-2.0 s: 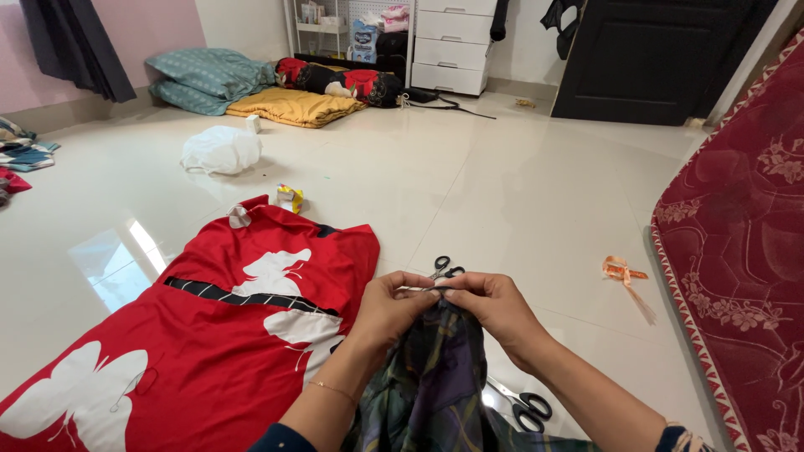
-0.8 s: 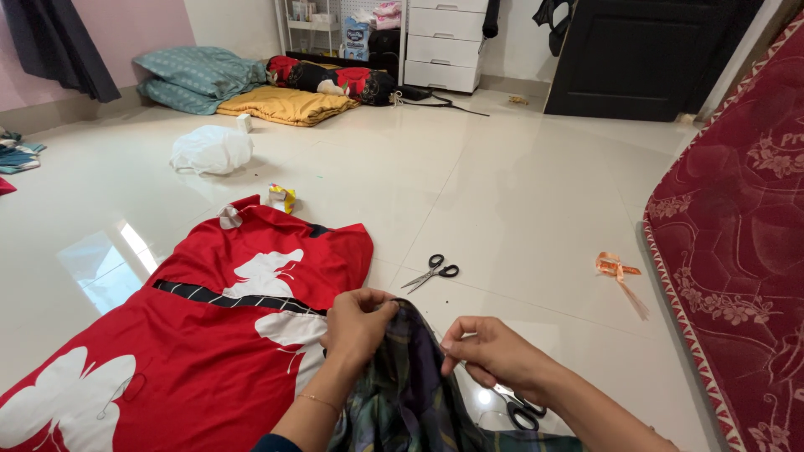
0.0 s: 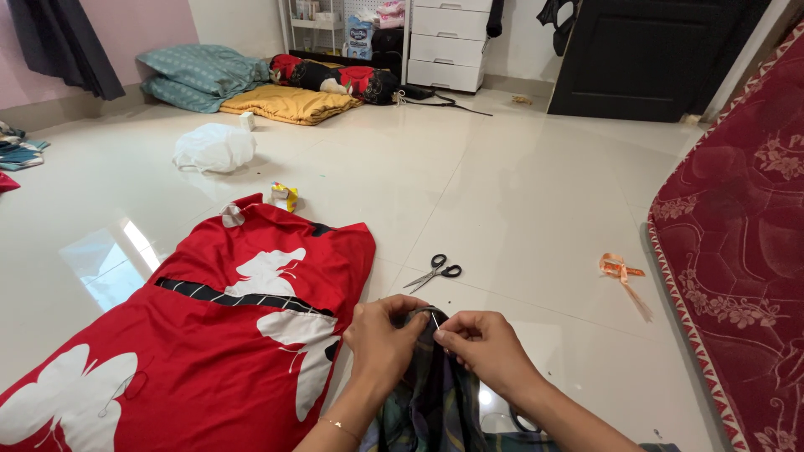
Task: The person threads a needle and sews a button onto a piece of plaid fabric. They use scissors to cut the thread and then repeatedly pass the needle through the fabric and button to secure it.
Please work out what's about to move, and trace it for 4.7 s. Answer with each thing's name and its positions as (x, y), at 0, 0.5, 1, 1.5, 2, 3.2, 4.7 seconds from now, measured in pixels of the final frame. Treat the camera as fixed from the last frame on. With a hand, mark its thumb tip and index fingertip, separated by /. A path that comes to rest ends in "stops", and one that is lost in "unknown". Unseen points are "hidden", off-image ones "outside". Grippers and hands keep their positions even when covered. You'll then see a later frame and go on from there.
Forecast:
left hand: (424, 315)/(420, 309) (426, 319)/(424, 306) (433, 317)/(437, 316) (427, 323)/(433, 316) (428, 324)/(432, 317) (427, 314)/(431, 310) (421, 315)/(431, 340)
right hand: (438, 335)/(438, 345) (439, 330)/(441, 346) (445, 338)/(439, 348) (449, 340)/(439, 339) (449, 343)/(444, 339) (449, 338)/(444, 330) (449, 309)/(446, 311)

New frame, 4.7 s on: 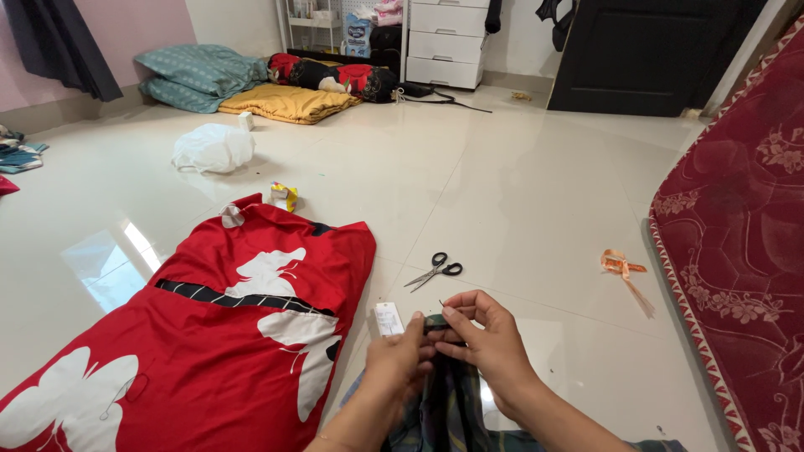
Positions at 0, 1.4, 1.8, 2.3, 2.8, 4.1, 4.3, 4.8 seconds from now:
sewing needle with thread: (442, 305) (441, 310) (495, 273) (497, 258) (497, 286) (547, 288) (549, 288) hidden
left hand: (422, 314)/(432, 339) (438, 318)/(425, 317) (428, 334)/(417, 328) (427, 335)/(415, 331) (427, 330)/(417, 327) (420, 326)/(413, 321) (422, 328)/(414, 324) (423, 329)/(427, 324)
right hand: (449, 308)/(447, 310) (446, 310)/(448, 311) (505, 258)/(495, 263) (502, 257)/(500, 262) (508, 267)/(505, 274) (513, 269)/(484, 265) (519, 263)/(494, 260) (533, 319)/(509, 230)

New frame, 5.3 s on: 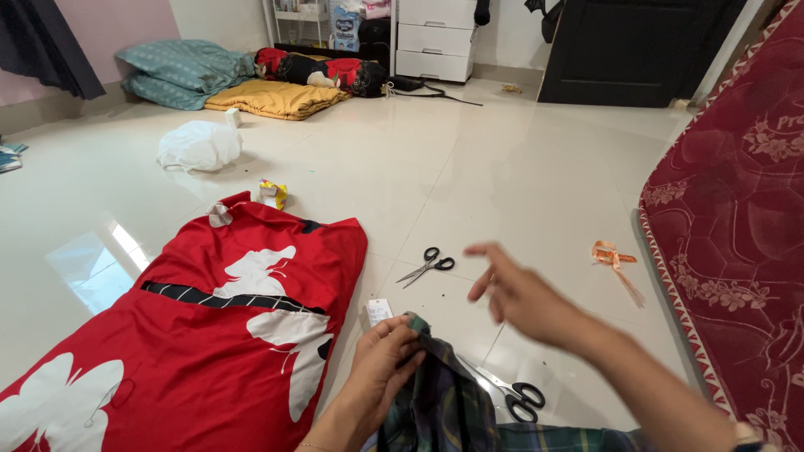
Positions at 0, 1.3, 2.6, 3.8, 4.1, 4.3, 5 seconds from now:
dark plaid fabric: (440, 404) (447, 409) (443, 416) stops
sewing needle with thread: hidden (514, 198) hidden (441, 357) (441, 357) (443, 351) (435, 355)
left hand: (410, 331)/(413, 320) (446, 357)/(438, 341) (422, 362)/(431, 352) (430, 372)/(433, 354) (431, 372)/(433, 354) (432, 371)/(433, 352) (434, 373)/(434, 359)
right hand: (494, 295)/(466, 254) (501, 163)/(486, 137) (584, 210)/(581, 117) (449, 355)/(451, 355) (447, 356)/(452, 355) (445, 352)/(446, 350) (434, 354)/(426, 334)

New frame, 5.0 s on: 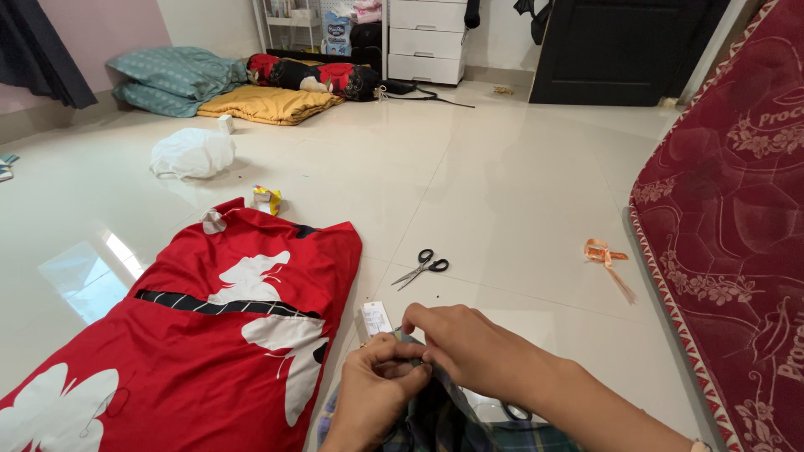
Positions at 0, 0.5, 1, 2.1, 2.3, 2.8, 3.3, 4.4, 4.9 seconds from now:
dark plaid fabric: (437, 419) (428, 415) (417, 409) (422, 406) (423, 408) (423, 401) (423, 399) (429, 400) (427, 404)
sewing needle with thread: (426, 354) (422, 342) (429, 336) (427, 327) (427, 330) (424, 325) (445, 310) (432, 335) (471, 329)
left hand: (426, 372)/(426, 358) (415, 352)/(426, 344) (419, 349)/(422, 341) (421, 319)/(414, 327) (417, 319)/(410, 326) (419, 314)/(419, 319) (417, 325)/(417, 320) (416, 338)/(416, 322) (410, 368)/(421, 354)
right hand: (424, 353)/(416, 334) (422, 335)/(427, 323) (429, 317)/(434, 328) (436, 332)/(419, 326) (425, 354)/(414, 332) (427, 326)/(429, 326) (454, 290)/(452, 296) (436, 338)/(431, 343) (435, 331)/(442, 342)

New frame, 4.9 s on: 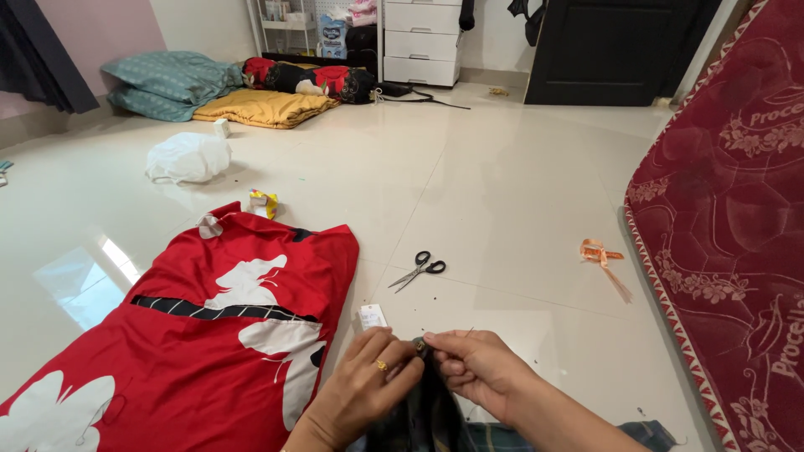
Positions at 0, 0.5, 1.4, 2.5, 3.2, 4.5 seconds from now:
dark plaid fabric: (425, 409) (422, 407) (409, 414) (422, 417) stops
sewing needle with thread: (467, 333) (469, 329) (419, 357) (419, 346) (426, 334) (428, 334)
left hand: (407, 374)/(418, 359) (400, 364)/(418, 340) (402, 352)/(401, 357) (407, 354)/(404, 347) (422, 342)/(421, 320) (424, 344)/(425, 329)
right hand: (432, 335)/(439, 346) (434, 336)/(440, 346) (429, 371)/(421, 376) (422, 350)/(409, 359) (431, 340)/(410, 343) (434, 336)/(420, 337)

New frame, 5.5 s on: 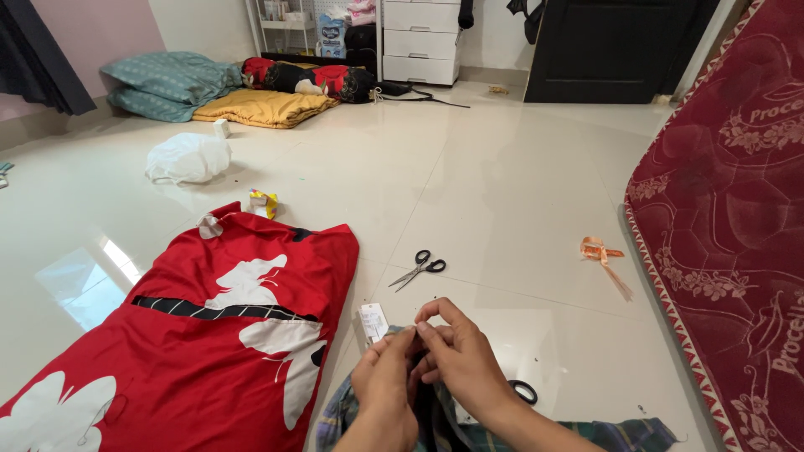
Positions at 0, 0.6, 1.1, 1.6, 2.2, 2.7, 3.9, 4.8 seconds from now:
dark plaid fabric: (430, 421) (421, 405) (422, 410) (415, 407) (416, 406) (415, 409) (416, 415) (419, 414)
sewing needle with thread: (416, 328) (420, 314) (485, 263) (517, 235) (492, 262) (426, 335) (420, 340) (430, 329)
left hand: (406, 328)/(405, 336) (410, 324)/(392, 319) (400, 332)/(398, 325) (389, 333)/(389, 327) (406, 344)/(406, 323) (411, 347)/(413, 325) (416, 346)/(419, 333) (421, 346)/(427, 328)
right hand: (419, 324)/(415, 328) (427, 306)/(425, 313) (486, 252)/(483, 258) (510, 232)/(511, 237) (489, 266)/(485, 266) (436, 336)/(430, 336) (429, 340)/(429, 340) (433, 310)/(437, 309)

